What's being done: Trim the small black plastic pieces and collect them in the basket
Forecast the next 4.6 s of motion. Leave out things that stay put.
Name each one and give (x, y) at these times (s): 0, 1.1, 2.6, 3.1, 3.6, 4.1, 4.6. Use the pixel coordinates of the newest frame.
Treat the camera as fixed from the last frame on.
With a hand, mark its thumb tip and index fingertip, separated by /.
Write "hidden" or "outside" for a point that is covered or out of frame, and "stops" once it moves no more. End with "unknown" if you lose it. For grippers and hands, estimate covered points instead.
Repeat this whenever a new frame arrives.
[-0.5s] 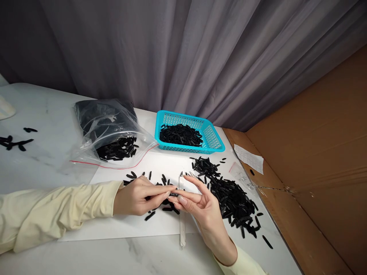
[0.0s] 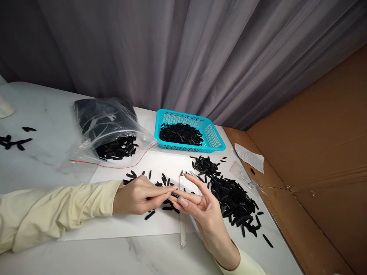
small black plastic piece: (175, 195) (174, 196) (181, 175) hidden hidden hidden hidden
handful of black plastic pieces: (148, 199) hidden (148, 193) (146, 186) (145, 189) (146, 189) (152, 196)
left hand: (163, 194)/(181, 186) (164, 193)/(182, 188) (168, 172)/(179, 184) (163, 158)/(175, 183) (162, 156)/(156, 186) (164, 157)/(160, 185) (173, 188)/(181, 189)
right hand: (182, 197)/(185, 176) (179, 197)/(175, 181) (187, 175)/(188, 162) (169, 157)/(168, 150) (154, 179)/(151, 185) (152, 179)/(150, 185) (172, 196)/(176, 194)

